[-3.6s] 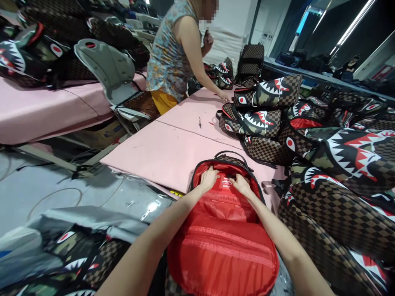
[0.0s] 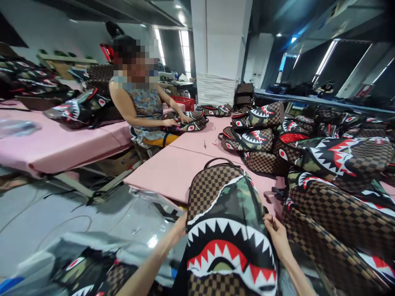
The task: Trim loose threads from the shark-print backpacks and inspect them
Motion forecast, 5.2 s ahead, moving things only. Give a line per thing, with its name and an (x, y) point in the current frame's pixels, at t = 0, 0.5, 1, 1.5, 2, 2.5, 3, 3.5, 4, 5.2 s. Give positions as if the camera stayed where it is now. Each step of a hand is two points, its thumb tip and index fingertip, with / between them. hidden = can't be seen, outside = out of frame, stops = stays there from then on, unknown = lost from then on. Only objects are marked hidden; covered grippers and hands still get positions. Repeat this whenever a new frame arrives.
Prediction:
shark-print checkered backpack with red lining: (230, 234) (234, 237) (235, 237) (233, 233) (234, 240) (248, 270) (232, 282) (229, 279) (223, 253) (212, 244)
small metal thread snips: (273, 222) hidden hidden hidden hidden (294, 229) (280, 244) (263, 261) hidden (252, 276)
left hand: (195, 207)/(198, 215) (197, 228)/(197, 230) (196, 230)/(196, 233) (192, 185)/(193, 186) (196, 232)/(193, 235) (264, 210)/(258, 219) (230, 231)/(246, 204) (236, 229)/(239, 217) (208, 289)/(213, 293) (197, 258)/(196, 253)
right hand: (265, 221)/(264, 221) (229, 292)/outside (223, 287)/outside outside (227, 286)/outside (279, 227)/(270, 219) (241, 255)/(252, 254) (245, 275)/(249, 275) (243, 289)/(236, 291) (238, 262)/(229, 251)

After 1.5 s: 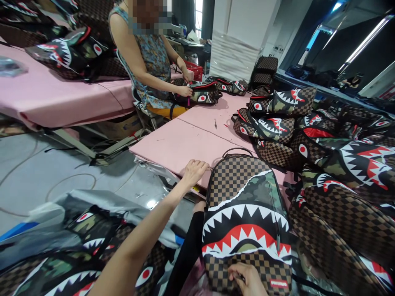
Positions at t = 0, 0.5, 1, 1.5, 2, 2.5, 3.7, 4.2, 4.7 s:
shark-print checkered backpack with red lining: (246, 224) (248, 231) (272, 271) (255, 280) (259, 283) (248, 252) (238, 243) (188, 250) (245, 257)
small metal thread snips: hidden hidden (331, 244) (317, 257) (300, 274) hidden (288, 288) outside outside
left hand: (206, 169)/(206, 169) (209, 217)/(205, 219) (294, 215)/(284, 221) (251, 227)/(270, 203) (263, 231)/(268, 219) (234, 288)/(238, 291) (220, 253)/(219, 247) unknown
right hand: (235, 279)/(227, 280) (241, 274)/(235, 282) (314, 239)/(302, 226) (268, 258)/(278, 257) (283, 288)/(280, 283) (273, 295)/(260, 290) (271, 270)/(260, 256) (241, 228)/(231, 225) outside

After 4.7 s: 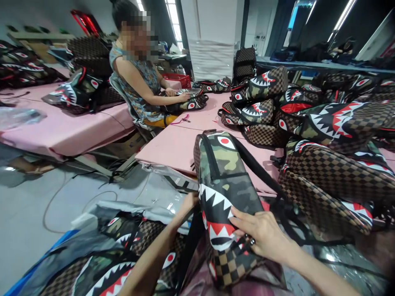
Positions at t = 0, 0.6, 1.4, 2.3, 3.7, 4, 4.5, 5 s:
shark-print checkered backpack with red lining: (227, 206) (226, 200) (224, 198) (217, 196) (255, 161) (248, 157) (242, 160) (212, 169)
small metal thread snips: (248, 240) (243, 190) (250, 205) (245, 241) (305, 197) (277, 147) (271, 170) (263, 202)
left hand: (203, 182)/(201, 177) (234, 175)/(244, 165) (229, 201)/(227, 185) (211, 222)/(213, 224) (245, 152)/(245, 132) (243, 152)/(244, 130) (233, 154)/(238, 142) (231, 96)/(222, 78)
right hand: (255, 243)/(231, 229) (247, 195)/(233, 184) (237, 211)/(238, 205) (234, 229)/(236, 234) (287, 185)/(279, 184) (270, 141)/(268, 127) (282, 141)/(275, 136) (248, 187)/(242, 166)

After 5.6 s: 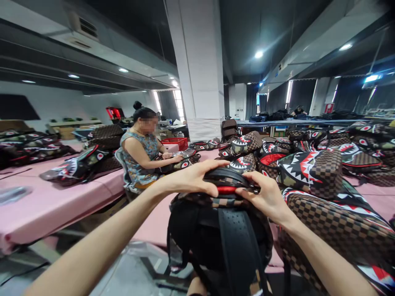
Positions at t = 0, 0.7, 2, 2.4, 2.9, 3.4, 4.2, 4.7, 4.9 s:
shark-print checkered backpack with red lining: (219, 230) (216, 228) (212, 231) (218, 219) (223, 220) (228, 213) (231, 212) (235, 257) (237, 267)
small metal thread snips: hidden hidden (221, 167) (274, 178) (258, 202) (242, 226) (272, 198) (269, 212) (255, 211)
left hand: (221, 191)/(230, 165) (208, 175)/(218, 171) (218, 239)/(198, 219) (227, 191)/(211, 189) unknown
right hand: (240, 189)/(240, 180) (225, 173)/(229, 176) (210, 175)/(216, 181) (253, 176)/(254, 189) (235, 216)/(238, 225) (234, 215)/(236, 221) (260, 199)/(261, 207) (255, 214)/(261, 224) (247, 214)/(251, 221)

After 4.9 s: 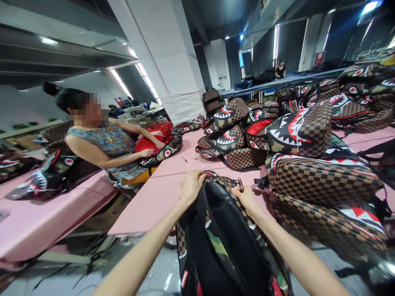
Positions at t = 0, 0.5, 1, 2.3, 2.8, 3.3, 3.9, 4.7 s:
shark-print checkered backpack with red lining: (225, 243) (223, 230) (219, 226) (223, 224) (225, 233) (219, 243) (211, 240) (209, 240)
small metal thread snips: (241, 186) (231, 180) hidden hidden hidden hidden hidden hidden
left hand: (210, 175)/(211, 178) (220, 182)/(219, 185) (210, 178)/(211, 180) (211, 176)/(212, 179) (179, 233)/(187, 236) (186, 223)/(186, 219) (186, 258)/(197, 255) (186, 257)/(195, 254)
right hand: (232, 191)/(237, 196) (226, 183)/(229, 189) (222, 181)/(224, 174) (219, 174)/(218, 176) (238, 195)/(239, 197) (250, 205)/(251, 205) (231, 239)/(236, 245) (205, 278)/(197, 287)

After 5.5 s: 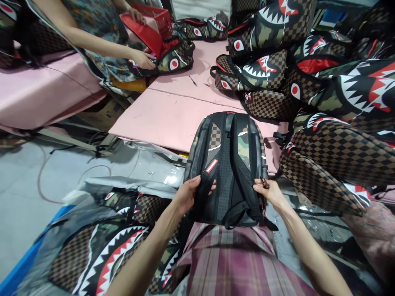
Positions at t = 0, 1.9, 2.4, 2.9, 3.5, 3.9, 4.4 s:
shark-print checkered backpack with red lining: (227, 170) (225, 162) (228, 160) (232, 157) (237, 173) (238, 176) (235, 178)
small metal thread snips: hidden hidden hidden hidden (329, 165) (322, 176) (300, 163)
left hand: (204, 179)/(211, 177) (195, 125)/(190, 118) (240, 102)/(244, 87) (287, 110)/(272, 113) (297, 127)/(283, 125) (297, 148)/(283, 161) (296, 148)/(277, 158)

